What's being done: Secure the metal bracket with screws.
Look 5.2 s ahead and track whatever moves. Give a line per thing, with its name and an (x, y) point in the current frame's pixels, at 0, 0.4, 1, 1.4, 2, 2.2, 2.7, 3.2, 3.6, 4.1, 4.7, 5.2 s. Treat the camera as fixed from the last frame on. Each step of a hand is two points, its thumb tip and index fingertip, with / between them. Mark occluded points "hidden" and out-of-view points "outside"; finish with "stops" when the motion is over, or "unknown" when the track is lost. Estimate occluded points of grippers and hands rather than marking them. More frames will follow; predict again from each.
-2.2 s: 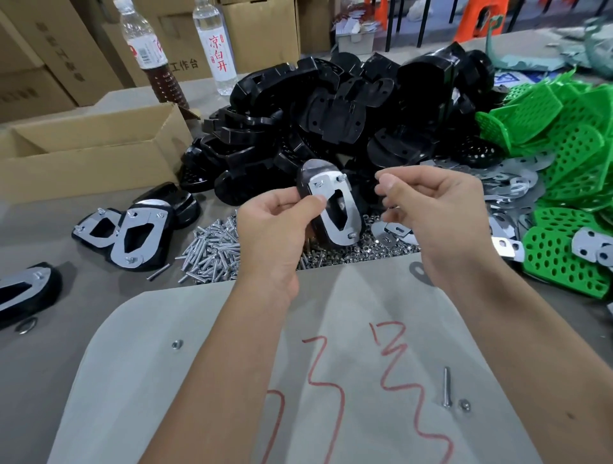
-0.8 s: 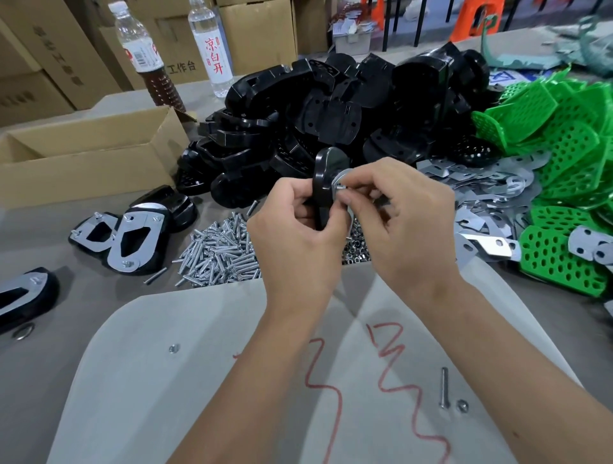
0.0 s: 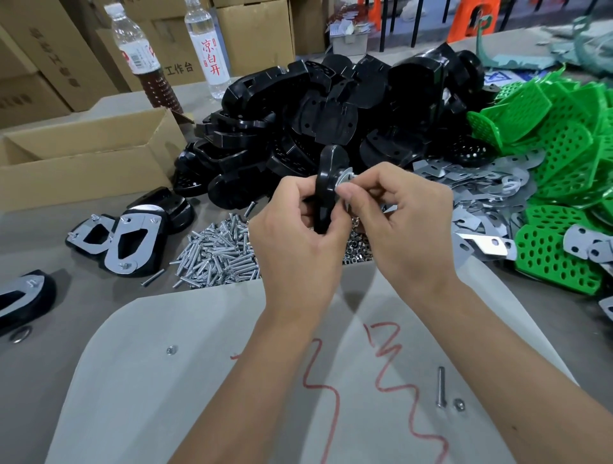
black pedal assembly with metal bracket: (330, 185) (328, 186) (323, 183) (326, 182) (327, 193) (325, 193) (326, 184) (345, 171) (348, 169) (309, 187) (299, 194) (317, 179)
left hand: (341, 195)/(330, 190) (342, 193)/(327, 192) (334, 190)/(322, 184) (332, 196)/(321, 184) (325, 191)/(316, 189) (321, 191)/(312, 188) (339, 194)/(325, 191) (339, 188)/(329, 172) (333, 189)/(325, 172) (299, 190)/(292, 182) (277, 192)/(285, 197) (329, 198)/(322, 183)
right hand: (346, 180)/(349, 198) (350, 183)/(360, 214) (344, 186)/(347, 197) (350, 176)/(350, 202) (358, 171)/(328, 181) (360, 173)/(332, 183) (344, 191)/(343, 193) (361, 181)/(355, 198) (357, 185)/(359, 209) (345, 229)/(358, 235) (364, 204)/(370, 211) (364, 182)/(360, 173)

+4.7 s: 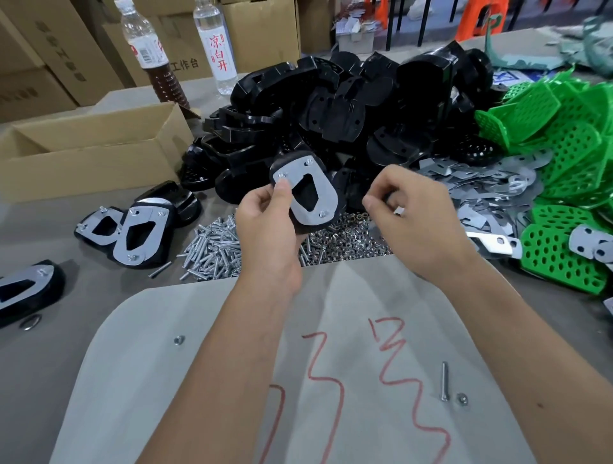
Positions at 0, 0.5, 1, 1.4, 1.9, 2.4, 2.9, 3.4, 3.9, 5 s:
black pedal assembly with metal bracket: (306, 189) (324, 175) (324, 172) (318, 175) (316, 172) (314, 179) (323, 187) stops
small metal nut: hidden hidden hidden (345, 197) (338, 199) (336, 206) (340, 215) (344, 213) (341, 214) hidden
left hand: (284, 187)/(292, 193) (336, 194)/(329, 179) (335, 193)/(316, 181) (327, 202)/(302, 188) (326, 203)/(303, 185) (326, 208)/(302, 196) (332, 216)/(308, 202) (328, 214)/(306, 204) (332, 216)/(306, 203) (328, 209)/(302, 205)
right hand: (370, 201)/(376, 208) (371, 178)/(368, 170) (376, 177)/(376, 169) (352, 194)/(354, 193) (344, 199)/(348, 202) (344, 206)/(346, 206) (349, 219)/(344, 217) (354, 215)/(349, 214) (349, 214)/(345, 216) (382, 171)/(370, 207)

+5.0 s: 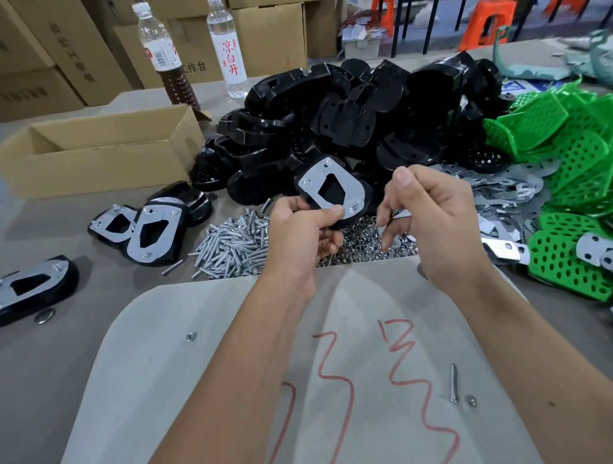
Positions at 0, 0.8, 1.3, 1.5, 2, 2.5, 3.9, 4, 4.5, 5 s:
black pedal assembly with metal bracket: (333, 190) (327, 182) (332, 182) (332, 180) (345, 174) (365, 167) (353, 178) (353, 180) (335, 176) (124, 238)
left hand: (339, 212)/(314, 207) (345, 208)/(318, 196) (355, 210)/(338, 185) (359, 208)/(339, 177) (370, 203)/(349, 182) (383, 208)/(369, 186) (350, 192)/(335, 200) (348, 194)/(337, 201) (313, 184)/(311, 172) (74, 218)/(74, 236)
right hand: (394, 175)/(381, 210) (364, 206)/(366, 210) (369, 202)/(372, 209) (371, 195)/(372, 211) (383, 181)/(394, 212) (402, 174)/(404, 213) (374, 183)/(370, 199) (372, 186)/(370, 199) (336, 187)/(341, 193) (140, 251)/(107, 233)

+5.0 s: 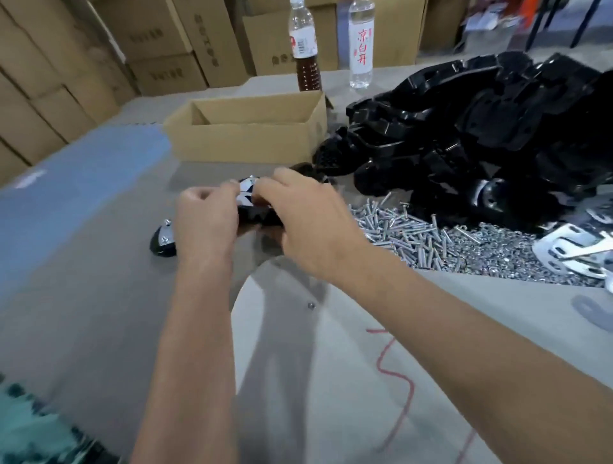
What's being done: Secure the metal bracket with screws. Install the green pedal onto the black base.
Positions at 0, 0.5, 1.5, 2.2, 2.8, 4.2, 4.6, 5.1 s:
black pedal assembly with metal bracket: (254, 206) (216, 230) stops
black plastic pedal base: hidden hidden (604, 200) outside (535, 207) (494, 193) (487, 190) (486, 191)
green perforated pedal plate: hidden hidden hidden outside outside (592, 197) (566, 204) (569, 204)
left hand: (237, 182)/(233, 197) (286, 183)/(278, 180) outside/(562, 183) outside (523, 186)/(536, 184) (468, 198)/(487, 165) (493, 184)/(490, 162) (507, 179)/(490, 162)
right hand: (282, 220)/(261, 199) (329, 202)/(325, 205) outside outside outside (553, 191)/(568, 173) (529, 200)/(547, 186) (534, 199)/(553, 178)

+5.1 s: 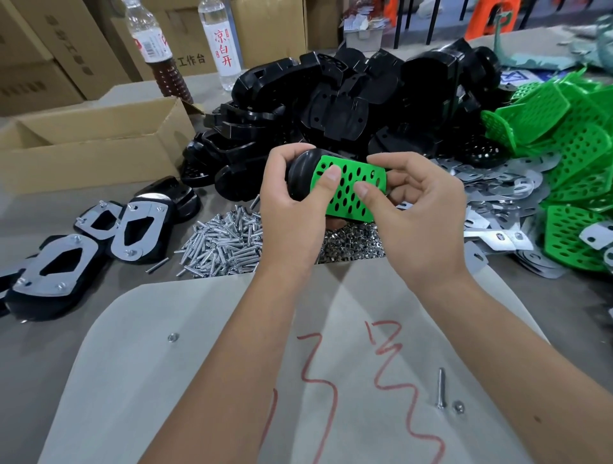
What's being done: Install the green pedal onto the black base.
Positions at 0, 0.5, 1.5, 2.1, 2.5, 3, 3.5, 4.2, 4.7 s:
black plastic pedal base: (321, 182) (320, 183) (328, 181) (323, 203) (344, 213) (354, 210) (358, 217) (371, 230) (374, 230)
green perforated pedal plate: (347, 189) (344, 190) (342, 182) (332, 204) (354, 217) (370, 208) (373, 214) (383, 227) (376, 230)
left hand: (333, 169)/(317, 154) (332, 173)/(316, 157) (327, 168)/(317, 157) (292, 140)/(287, 210) (350, 150)/(323, 213) (367, 205)/(359, 202) (368, 213)/(362, 212) (386, 209)/(382, 206) (355, 161)/(342, 223)
right hand: (361, 183)/(370, 162) (356, 184)/(384, 165) (364, 173)/(358, 175) (344, 190)/(343, 203) (370, 158)/(391, 219) (383, 142)/(416, 208) (386, 149)/(413, 208) (411, 149)/(426, 212) (405, 147)/(411, 207)

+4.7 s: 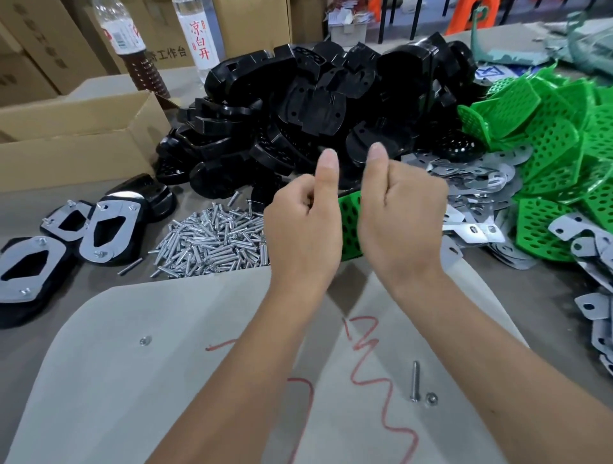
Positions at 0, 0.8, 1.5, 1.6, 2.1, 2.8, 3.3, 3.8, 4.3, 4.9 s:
black plastic pedal base: (349, 226) (341, 227) (350, 222) (349, 220) (340, 200) (321, 197) (325, 194) (301, 184) (264, 191) (307, 206)
green perforated pedal plate: (351, 226) (344, 227) (363, 220) (363, 217) (356, 199) (328, 197) (337, 191) (314, 189) (277, 204) (311, 225)
left hand: (329, 156)/(317, 219) (321, 138)/(304, 213) (354, 221)/(345, 211) (351, 217)/(348, 207) (337, 193)/(337, 183) (305, 170)/(311, 190) (339, 202)/(329, 190) (290, 162)/(296, 181) (225, 133)/(259, 183) (262, 131)/(277, 204)
right hand: (378, 142)/(384, 202) (376, 147)/(393, 202) (398, 157)/(413, 201) (395, 151)/(414, 193) (339, 169)/(361, 191) (344, 161)/(339, 194) (358, 154)/(368, 200) (328, 203)/(325, 200) (280, 238)/(299, 229) (317, 177)/(338, 212)

